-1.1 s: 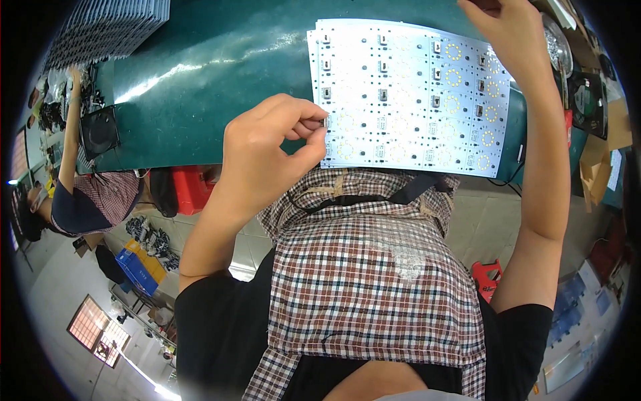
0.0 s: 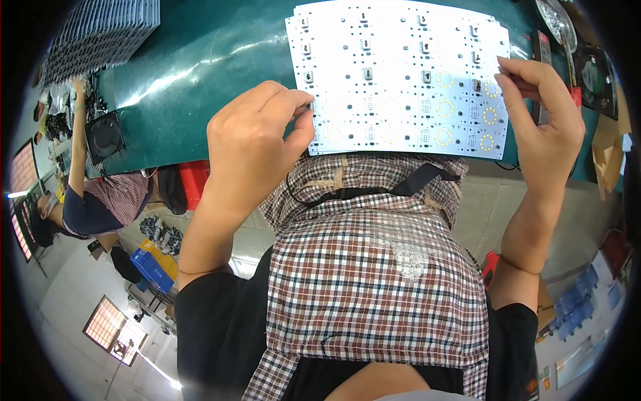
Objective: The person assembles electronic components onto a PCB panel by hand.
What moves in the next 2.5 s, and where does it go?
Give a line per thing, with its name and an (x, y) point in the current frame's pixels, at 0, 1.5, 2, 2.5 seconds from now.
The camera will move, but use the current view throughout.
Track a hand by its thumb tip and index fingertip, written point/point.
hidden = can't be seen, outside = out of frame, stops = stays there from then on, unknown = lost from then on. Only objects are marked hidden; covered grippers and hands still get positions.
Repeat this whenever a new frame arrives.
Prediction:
small metal connector component: (501, 69) (476, 110) stops
right hand: (504, 79)/(503, 62) (479, 117)/(479, 102) stops

